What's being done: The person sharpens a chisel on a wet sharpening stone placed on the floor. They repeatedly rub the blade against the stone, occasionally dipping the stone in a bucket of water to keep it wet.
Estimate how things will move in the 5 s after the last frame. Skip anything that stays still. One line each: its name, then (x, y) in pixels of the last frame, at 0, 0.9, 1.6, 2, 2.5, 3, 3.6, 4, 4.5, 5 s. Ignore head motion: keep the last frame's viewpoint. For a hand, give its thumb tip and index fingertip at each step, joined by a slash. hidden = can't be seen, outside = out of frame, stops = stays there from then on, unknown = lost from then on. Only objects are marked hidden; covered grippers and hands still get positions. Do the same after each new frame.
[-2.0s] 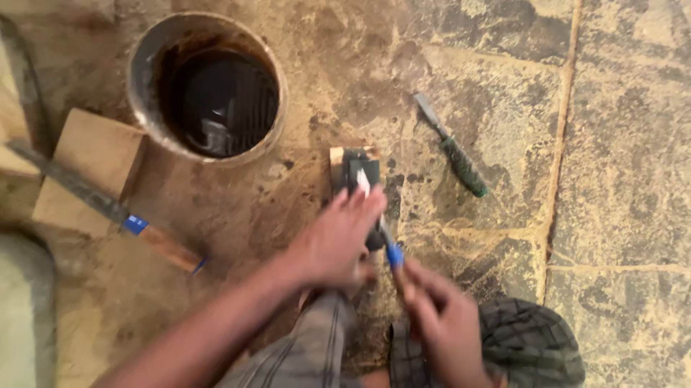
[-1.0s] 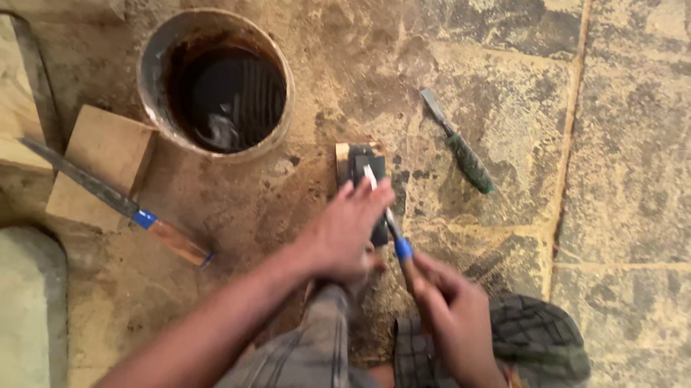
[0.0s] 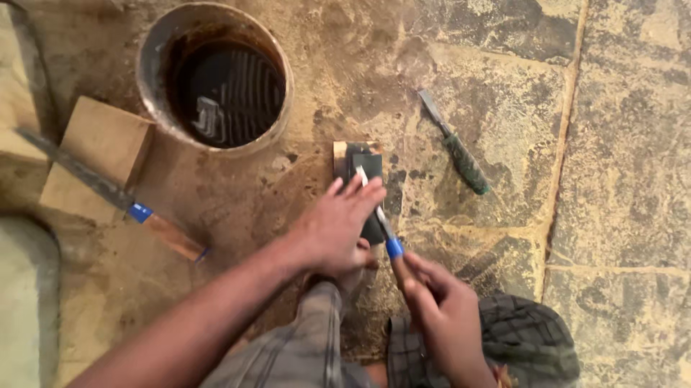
narrow chisel with wooden handle and blue collar: (392, 242) (390, 249) (390, 271) (387, 228) (390, 250) (388, 248) (387, 301) (387, 250) (390, 259) (392, 268)
left hand: (380, 260)/(383, 185) (365, 260)/(384, 185) (373, 294)/(384, 215) (375, 248)/(381, 173) (377, 274)/(384, 191) (376, 270)/(380, 194) (365, 315)/(378, 234) (374, 269)/(385, 195) (367, 282)/(381, 209) (365, 286)/(382, 218)
right hand: (414, 295)/(412, 271) (407, 295)/(408, 271) (405, 320)/(408, 291) (408, 283)/(409, 261) (410, 305)/(411, 279) (408, 299)/(411, 275) (400, 333)/(402, 302) (408, 296)/(408, 272) (406, 300)/(407, 278) (409, 304)/(408, 280)

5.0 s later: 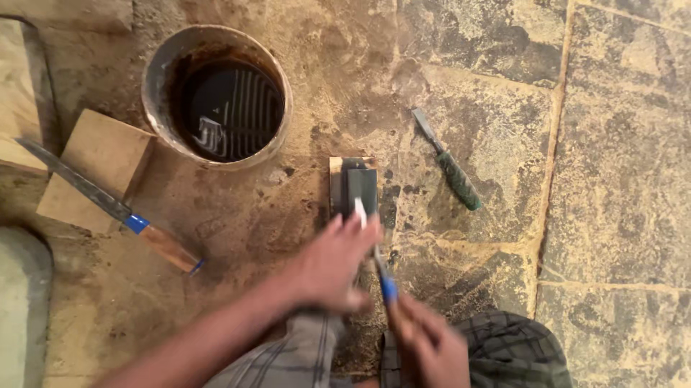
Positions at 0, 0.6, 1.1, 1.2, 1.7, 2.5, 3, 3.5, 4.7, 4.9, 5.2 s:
narrow chisel with wooden handle and blue collar: (387, 282) (388, 318) (387, 310) (387, 265) (422, 242) (396, 267) (401, 291) (390, 292) (389, 252) (388, 249) (382, 236)
left hand: (359, 300)/(376, 232) (358, 338)/(372, 262) (363, 330)/(377, 250) (368, 281)/(377, 203) (285, 116)/(274, 80) (395, 263)/(384, 194) (387, 224)/(371, 188) (389, 236)/(382, 226) (363, 243)/(349, 196) (363, 260)/(355, 199) (365, 263)/(356, 200)
right hand: (403, 319)/(402, 294) (402, 344)/(404, 319) (404, 332)/(402, 304) (409, 308)/(404, 287) (430, 302)/(410, 258) (410, 311)/(384, 295) (417, 342)/(388, 317) (395, 340)/(373, 307) (394, 286)/(394, 253) (394, 280)/(397, 250) (395, 276)/(388, 231)

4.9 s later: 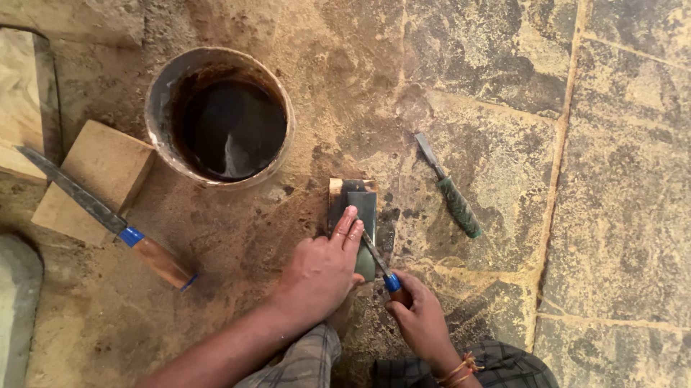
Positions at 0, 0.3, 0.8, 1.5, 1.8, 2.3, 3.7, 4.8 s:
narrow chisel with wooden handle and blue collar: (385, 272) (379, 258) (375, 221) (374, 280) (371, 219) (370, 214) (372, 222) hidden
left hand: (359, 282)/(354, 221) (361, 285)/(355, 220) (363, 268)/(355, 186) (340, 326)/(348, 243) (352, 266)/(344, 190) (354, 255)/(347, 181) (354, 271)/(347, 194) (361, 202)/(367, 157)
right hand: (390, 304)/(395, 273) (391, 300)/(386, 253) (384, 267)/(378, 227) (388, 314)/(371, 263) (383, 264)/(374, 220) (385, 259)/(375, 216) (385, 264)/(376, 222) unknown

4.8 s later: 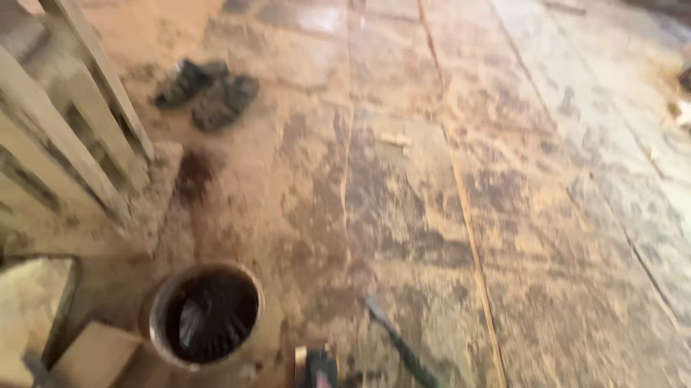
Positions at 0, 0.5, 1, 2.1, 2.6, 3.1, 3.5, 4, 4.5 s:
left hand: (329, 369)/(331, 322) (336, 366)/(344, 331) outside/(343, 370) outside outside outside outside outside outside

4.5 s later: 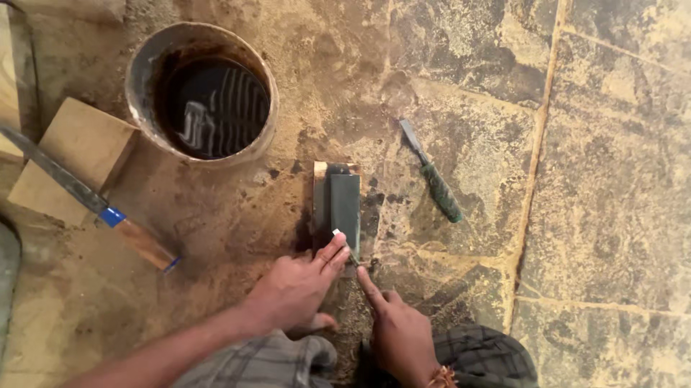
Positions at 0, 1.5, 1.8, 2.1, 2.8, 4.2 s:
narrow chisel with wooden handle and blue collar: (361, 271) (367, 272) (366, 219) (365, 245) (365, 204) (382, 307)
left hand: (331, 325)/(339, 244) (342, 322)/(354, 232) (346, 252)/(353, 171) (346, 281)/(347, 204) (362, 232)/(356, 151) (360, 225)/(356, 223)
right hand: (377, 317)/(354, 256) (369, 318)/(365, 257) (384, 255)/(367, 208) (375, 280)/(365, 237) (371, 240)/(366, 190) (401, 328)/(376, 289)

